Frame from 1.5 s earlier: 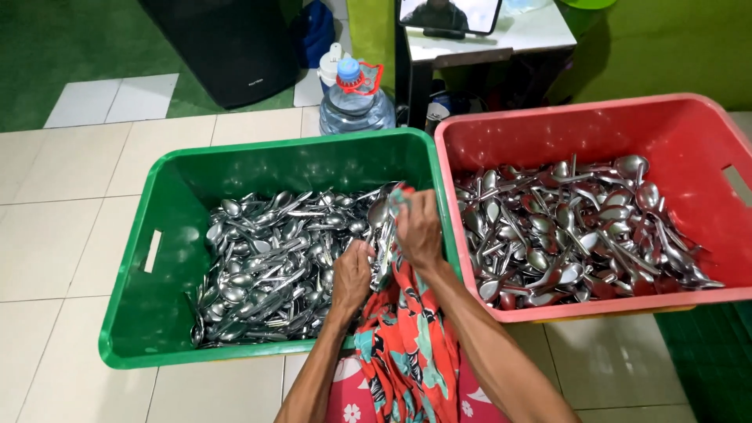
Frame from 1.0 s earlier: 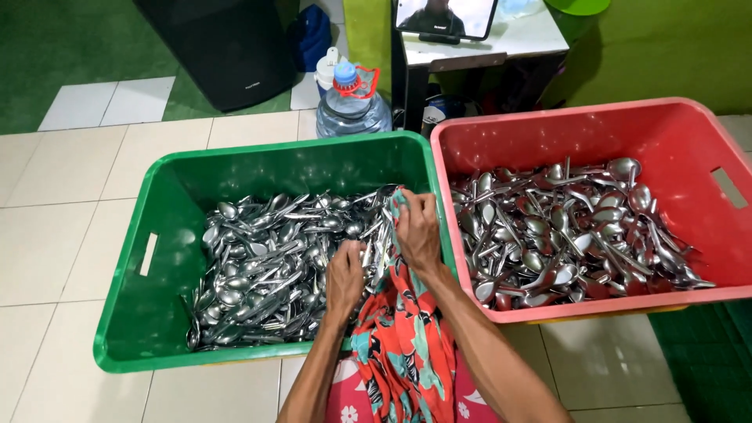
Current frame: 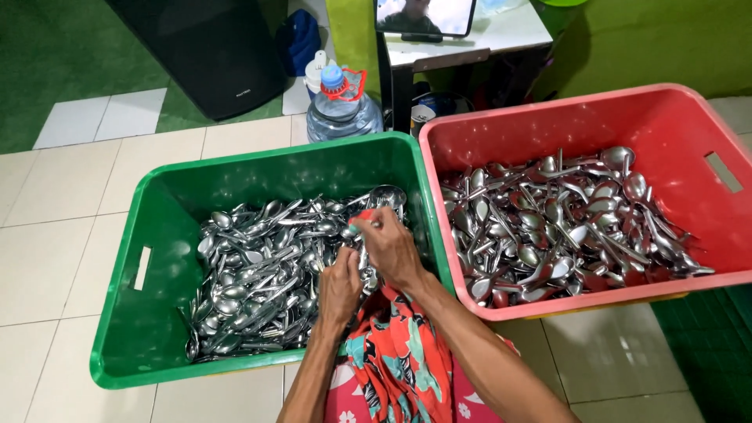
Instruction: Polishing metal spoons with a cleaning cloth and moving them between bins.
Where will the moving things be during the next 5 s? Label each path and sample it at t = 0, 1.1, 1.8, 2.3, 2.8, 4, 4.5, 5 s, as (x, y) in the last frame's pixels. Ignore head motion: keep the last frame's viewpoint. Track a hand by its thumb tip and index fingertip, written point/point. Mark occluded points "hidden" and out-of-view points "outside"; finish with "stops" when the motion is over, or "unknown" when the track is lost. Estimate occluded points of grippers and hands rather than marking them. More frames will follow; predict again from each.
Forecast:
bunch of metal spoons: (356, 239) (355, 237) (382, 220) (343, 235) (323, 251) (326, 235) (334, 246) (340, 235)
left hand: (353, 253)/(358, 263) (354, 254)/(358, 244) (377, 271)/(377, 271) (324, 213)/(350, 212) (290, 212)/(315, 213) (313, 220)/(330, 233) (303, 218)/(326, 230) (334, 224)/(350, 218)
right hand: (364, 222)/(357, 219) (352, 236)/(358, 221) (379, 216)/(377, 214) (347, 241)/(348, 249) (344, 270)/(350, 285) (341, 257)/(343, 237) (351, 271)/(353, 262) (344, 255)/(355, 265)

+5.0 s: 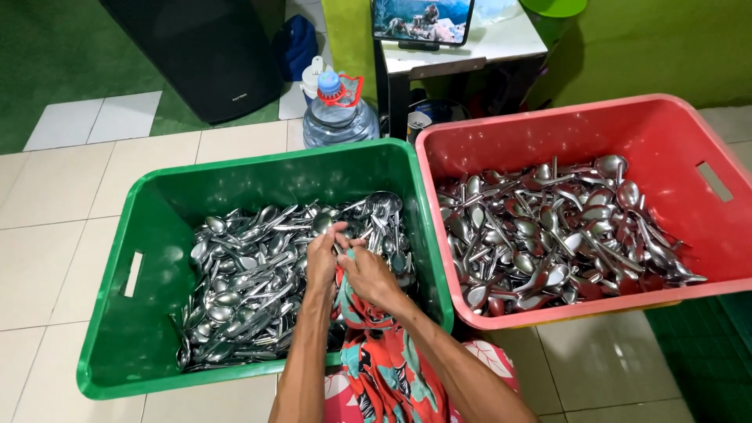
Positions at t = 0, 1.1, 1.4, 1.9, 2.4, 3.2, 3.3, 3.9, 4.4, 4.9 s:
bunch of metal spoons: (335, 240) (346, 237) (357, 242) (348, 238) (348, 233) (353, 241) (352, 235) (352, 241) (361, 241) (350, 231)
left hand: (329, 229)/(345, 223) (339, 249)/(352, 257) (355, 260)/(365, 262) (343, 257)/(344, 251) (343, 256)/(348, 251) (348, 255)/(353, 253) (346, 255)/(352, 253) (346, 254)/(351, 252) (356, 257)/(359, 258) (350, 248)/(354, 253)
right hand: (340, 260)/(350, 270) (352, 238)/(341, 225) (361, 225)/(354, 220) (356, 236)/(351, 228) (353, 247)/(348, 233) (365, 235)/(358, 229) (358, 241)/(349, 235) (362, 230)/(354, 227) (378, 217)/(369, 211) (346, 241)/(346, 239)

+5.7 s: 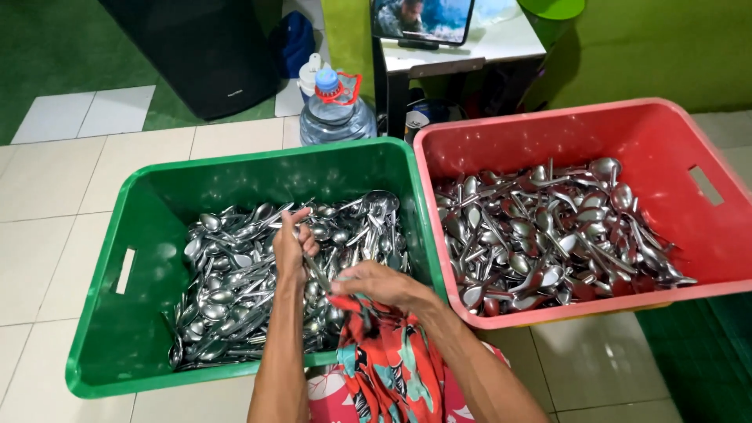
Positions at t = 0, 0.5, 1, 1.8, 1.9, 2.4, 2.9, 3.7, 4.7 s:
red and teal floral cloth: (388, 357) (387, 361) (386, 363) (387, 362) (386, 366) (394, 335) (397, 310) (400, 290) (402, 340)
bunch of metal spoons: (311, 261) (320, 238) (322, 241) (287, 230) (334, 195) hidden hidden hidden hidden
left hand: (283, 212)/(308, 209) (308, 215)/(335, 217) (305, 224)/(313, 223) (260, 231)/(272, 227) (277, 200)/(308, 199) (331, 224)/(334, 224) (337, 247)/(335, 245) (351, 209)/(352, 204) (315, 302)/(315, 308)
right hand: (336, 282)/(340, 292) (328, 258)/(319, 247) (343, 263)/(350, 260) (342, 290)/(352, 291) (339, 292)/(349, 293) (417, 218)/(421, 209) (466, 199)/(470, 196) (453, 183)/(440, 181) (410, 222)/(416, 208)

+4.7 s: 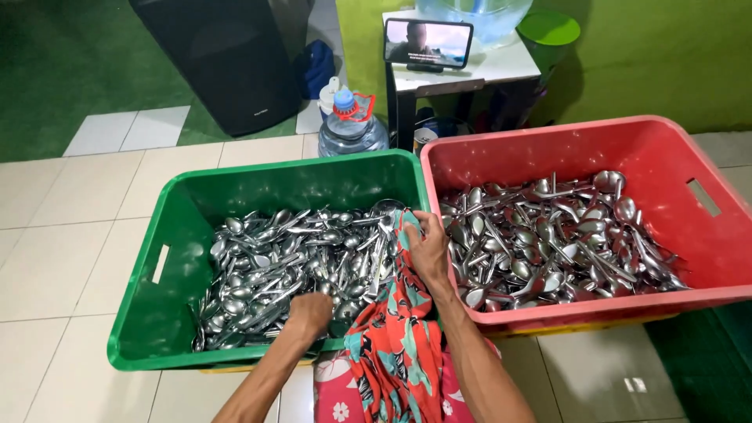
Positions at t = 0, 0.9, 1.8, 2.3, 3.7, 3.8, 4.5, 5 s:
red and teal floral cloth: (397, 335) (395, 355) (396, 353) (395, 343) (394, 346) (395, 354) (390, 364) (392, 360)
bunch of metal spoons: (324, 291) (370, 250) (369, 249) (362, 249) (362, 243) (357, 253) (334, 253) (344, 256)
left hand: (318, 302)/(319, 309) (361, 258)/(367, 263) (361, 263)/(369, 269) (349, 257)/(357, 256) (333, 245)/(349, 249) (331, 243)/(355, 245) (325, 250)/(340, 241) (329, 252)/(346, 252)
right hand: (408, 224)/(414, 211) (389, 232)/(386, 230) (383, 235)/(384, 233) (391, 228)/(389, 219) (375, 237)/(379, 233) (363, 251)/(365, 240) (345, 275)/(343, 271) (369, 250)/(367, 240)

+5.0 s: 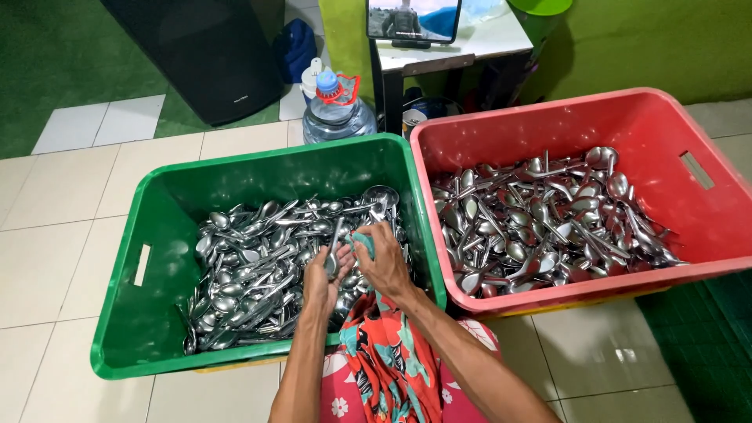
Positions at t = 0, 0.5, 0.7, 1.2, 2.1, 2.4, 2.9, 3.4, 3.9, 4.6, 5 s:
red and teal floral cloth: (388, 355) (388, 359) (391, 352) (390, 361) (389, 356) (390, 331) (387, 356) (390, 342) (388, 355) (383, 345) (387, 340)
bunch of metal spoons: (334, 250) (354, 235) (362, 255) (347, 259) (340, 245) (334, 244) (337, 251) (323, 255) (329, 254) (319, 261) (312, 247)
left hand: (318, 247)/(336, 245) (348, 252)/(362, 250) (356, 263)/(364, 258) (352, 265)/(350, 255) (353, 274)/(348, 262) (345, 259)/(335, 255) (326, 252)/(344, 263) (339, 261)/(338, 264) (333, 253)/(333, 259) (307, 232)/(313, 242) (301, 226)/(322, 229)
right hand: (359, 243)/(356, 233) (356, 243)/(356, 245) (370, 229)/(371, 226) (340, 251)/(336, 247) (346, 241)/(344, 239) (396, 215)/(393, 217) (345, 255)/(341, 245) (377, 222)/(374, 212) (346, 257)/(340, 241) (346, 270)/(346, 273) (360, 241)/(353, 247)

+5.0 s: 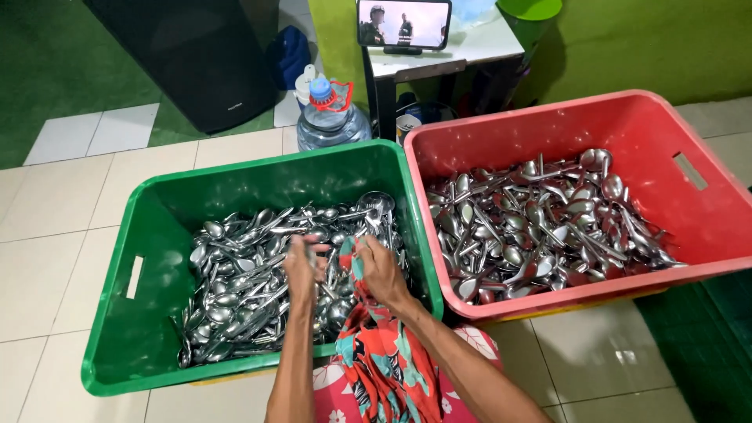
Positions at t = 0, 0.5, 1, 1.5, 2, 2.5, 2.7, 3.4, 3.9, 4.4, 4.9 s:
red and teal floral cloth: (383, 347) (384, 361) (382, 365) (382, 364) (382, 370) (381, 364) (382, 367) (381, 370) (373, 380) (389, 329) (415, 307)
bunch of metal spoons: (308, 254) (324, 260) (322, 261) (338, 271) (336, 252) (322, 252) (332, 257) (298, 240) (444, 156) hidden hidden
left hand: (297, 233)/(318, 236) (309, 237)/(333, 234) (304, 243)/(326, 237) (321, 235)/(331, 225) (330, 236)/(348, 230) (305, 231)/(328, 225) (327, 241)/(349, 237) (270, 220)/(277, 206) (365, 189)/(368, 185) (347, 253)/(346, 253) (351, 266)/(350, 257)
right hand: (356, 247)/(349, 254) (338, 278)/(323, 273) (336, 282)/(329, 288) (342, 270)/(338, 264) (342, 261)/(335, 242) (338, 267)/(318, 249) (346, 255)/(328, 239) (329, 294)/(324, 283) (338, 306)/(341, 305) (420, 221)/(409, 219) (518, 212)/(554, 202)

